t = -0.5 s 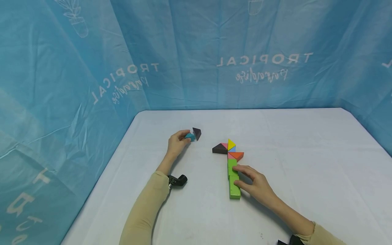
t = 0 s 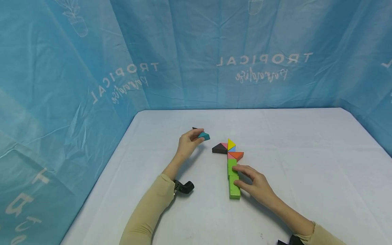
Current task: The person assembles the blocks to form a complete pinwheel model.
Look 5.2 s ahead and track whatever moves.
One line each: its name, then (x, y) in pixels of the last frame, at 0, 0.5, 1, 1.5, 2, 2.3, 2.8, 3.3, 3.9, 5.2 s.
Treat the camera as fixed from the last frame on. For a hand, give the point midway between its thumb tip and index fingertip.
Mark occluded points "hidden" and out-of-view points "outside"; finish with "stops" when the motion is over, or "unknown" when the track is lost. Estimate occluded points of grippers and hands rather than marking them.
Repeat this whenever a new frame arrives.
teal triangular block: (204, 136) (214, 147) (219, 155) (218, 157) (218, 158) (219, 157) (222, 154) stops
left hand: (199, 134) (209, 145) (215, 153) (212, 154) (210, 157) (212, 156) (215, 155) (215, 153) (187, 120) (192, 131)

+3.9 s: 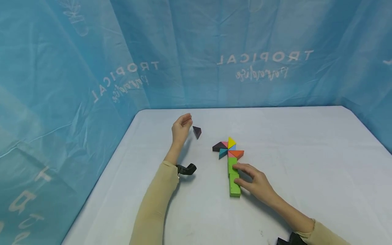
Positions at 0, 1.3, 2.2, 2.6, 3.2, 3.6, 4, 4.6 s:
dark brown triangular block: (197, 132) (200, 136) (202, 138) (202, 139) (204, 139) (203, 135) (205, 136) (213, 147)
left hand: (188, 118) (192, 130) (195, 137) (196, 138) (197, 140) (196, 136) (199, 138) (206, 149)

